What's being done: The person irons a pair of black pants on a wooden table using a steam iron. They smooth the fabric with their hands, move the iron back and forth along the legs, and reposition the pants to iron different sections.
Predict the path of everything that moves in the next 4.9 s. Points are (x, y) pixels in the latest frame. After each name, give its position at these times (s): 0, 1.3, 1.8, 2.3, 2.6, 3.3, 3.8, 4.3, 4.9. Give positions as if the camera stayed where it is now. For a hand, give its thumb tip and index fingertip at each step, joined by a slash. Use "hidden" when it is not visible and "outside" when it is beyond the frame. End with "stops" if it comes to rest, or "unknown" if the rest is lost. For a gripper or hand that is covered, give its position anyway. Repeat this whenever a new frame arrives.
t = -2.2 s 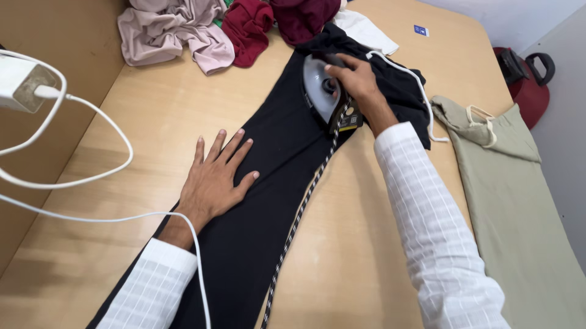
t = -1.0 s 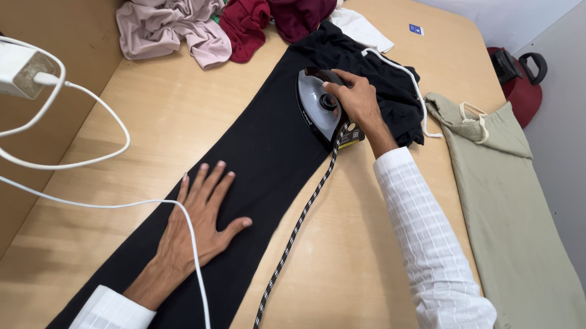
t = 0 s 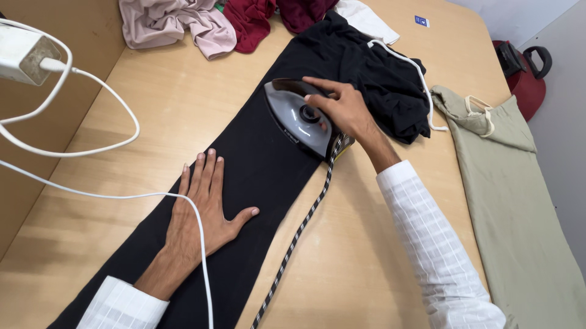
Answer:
steam iron: (309, 118) (283, 137) (317, 108) (321, 104) (275, 155) (291, 127) (297, 124) (248, 186) (295, 128)
left hand: (256, 211)/(216, 160) (246, 200)/(215, 158) (237, 199)/(217, 160) (227, 188)/(209, 159) (203, 173)/(194, 147) (208, 181)/(203, 156) (187, 176)/(195, 159) (179, 172)/(187, 156) (184, 179)/(192, 157)
right hand: (310, 100)/(310, 78) (284, 124)/(281, 97) (321, 88)/(321, 69) (324, 82)/(325, 65) (278, 149)/(273, 118) (295, 110)/(294, 87) (299, 107)/(298, 83) (255, 181)/(244, 149) (299, 111)/(300, 89)

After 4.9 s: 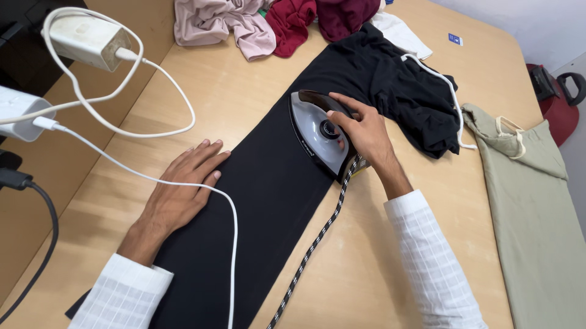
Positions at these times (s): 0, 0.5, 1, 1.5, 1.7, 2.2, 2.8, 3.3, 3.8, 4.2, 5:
steam iron: (325, 133) (266, 216) (287, 173) (196, 286) (156, 314) (225, 263) (296, 195) (273, 208) (345, 152) (293, 177) (335, 143)
black pants with white drawstring: (279, 169) (279, 169) (279, 169) (279, 169) (279, 169) (279, 169) (279, 169) (279, 169) (312, 145) (334, 117) (315, 124)
left hand: (217, 174)/(225, 153) (199, 167)/(209, 148) (159, 248)/(159, 215) (94, 255)/(113, 228) (82, 254)/(100, 229) (120, 252)/(110, 227) (118, 263)/(107, 231) (219, 261)/(191, 210) (201, 281)/(192, 229) (156, 247)/(148, 233) (268, 150)/(263, 139)
right hand: (331, 117)/(333, 95) (271, 207)/(259, 173) (289, 161)/(286, 132) (214, 313)/(183, 266) outside/(134, 302) (246, 278)/(220, 239) (311, 190)/(294, 154) (292, 205)/(268, 174) (355, 137)/(349, 114) (298, 166)/(286, 135) (347, 126)/(338, 105)

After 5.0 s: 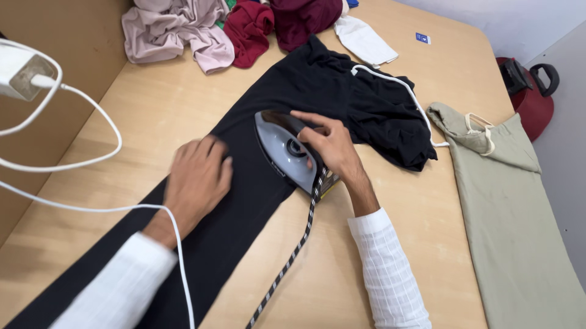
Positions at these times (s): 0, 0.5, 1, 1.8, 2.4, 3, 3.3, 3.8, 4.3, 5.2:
steam iron: (293, 152) (331, 127) (312, 95) (289, 139) (305, 94) (293, 121) (261, 170) (289, 129) (280, 138) (319, 103)
left hand: (227, 163)/(222, 152) (255, 143)/(247, 115) (255, 144)/(246, 115) (246, 140)/(237, 108) (245, 140)/(239, 113) (236, 128)/(228, 104) (213, 117)/(211, 94) (210, 114)/(212, 94) (214, 113)/(215, 95) (216, 154)/(214, 127)
right hand: (303, 135)/(295, 114) (342, 102)/(344, 88) (322, 65)/(318, 57) (304, 120)/(291, 103) (317, 67)/(314, 58) (300, 97)/(295, 85) (271, 150)/(257, 129) (296, 106)/(290, 91) (290, 116)/(281, 100) (328, 74)/(322, 66)

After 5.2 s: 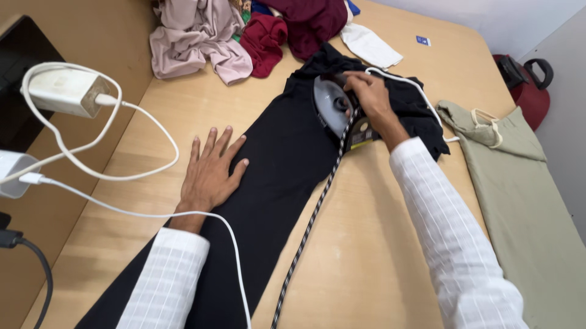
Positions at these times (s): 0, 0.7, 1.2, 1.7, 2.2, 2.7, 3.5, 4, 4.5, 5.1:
steam iron: (340, 110) (316, 123) (318, 125) (335, 171) (375, 270) stops
black pants with white drawstring: (288, 160) (288, 160) (288, 160) (281, 163) (304, 152) (308, 139) (300, 163) (304, 205) (314, 151) (286, 151)
left hand: (246, 165)/(243, 138) (246, 172)/(242, 147) (247, 175)/(242, 146) (240, 167)/(233, 146) (224, 160)/(215, 143) (213, 149)/(201, 147) (292, 172)/(284, 165) (288, 174)/(282, 154) (219, 58)/(216, 61) (203, 85)/(181, 60)
right hand: (350, 82)/(342, 75) (328, 102)/(316, 91) (330, 104)/(318, 91) (351, 154)/(338, 136) (400, 260)/(376, 236) (400, 140)/(414, 126) (371, 192)/(368, 179) (368, 182)/(369, 164) (414, 171)/(411, 174) (427, 188)/(426, 187)

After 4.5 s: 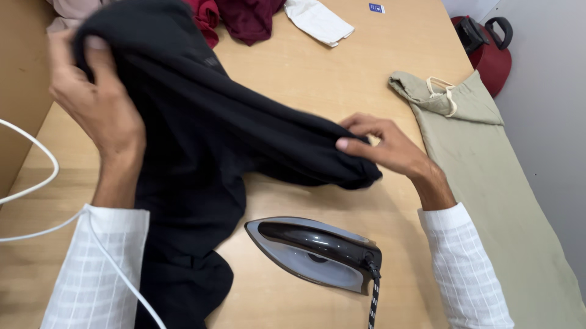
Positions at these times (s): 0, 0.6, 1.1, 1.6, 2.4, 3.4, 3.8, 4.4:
black pants with white drawstring: (201, 137) (195, 139) (203, 134) (199, 110) (170, 138) (182, 135) (199, 138) (214, 138)
left hand: (96, 42)/(98, 45) (100, 76)/(66, 49) (174, 112)/(173, 88) (139, 101)/(136, 75) (93, 139)/(85, 110) (149, 161)/(140, 157) (188, 141)/(184, 123) (189, 133)/(193, 108)
right hand: (342, 145)/(344, 148) (363, 160)/(367, 158) (389, 179)/(369, 171) (512, 210)/(470, 185) (377, 164)/(389, 146) (329, 142)/(329, 121) (329, 150)/(339, 116) (358, 150)/(371, 125)

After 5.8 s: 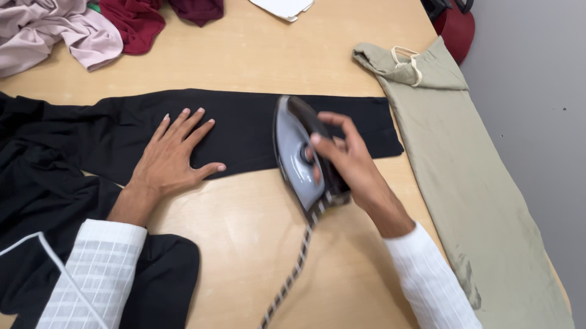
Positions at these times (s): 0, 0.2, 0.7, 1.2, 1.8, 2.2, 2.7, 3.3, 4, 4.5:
steam iron: (309, 155) (288, 126) (285, 127) (285, 127) (285, 127) (285, 127) (264, 117) (339, 125) (382, 119) (385, 120)
black pants with white drawstring: (133, 146) (133, 146) (142, 147) (138, 149) (122, 149) (154, 150) stops
left hand: (224, 169)/(209, 120) (224, 174)/(207, 121) (225, 175)/(209, 122) (222, 182)/(207, 123) (205, 152)/(194, 116) (189, 145)/(171, 108) (234, 129)/(234, 105) (248, 133)/(239, 103) (265, 133)/(251, 103) (173, 133)/(161, 110)
right hand: (314, 140)/(319, 118) (307, 101)/(311, 88) (342, 174)/(344, 163) (375, 186)/(373, 184) (325, 114)/(340, 93) (324, 110)/(336, 90) (255, 97)/(278, 77) (341, 115)/(347, 85) (392, 104)/(397, 80) (396, 101)/(402, 80)

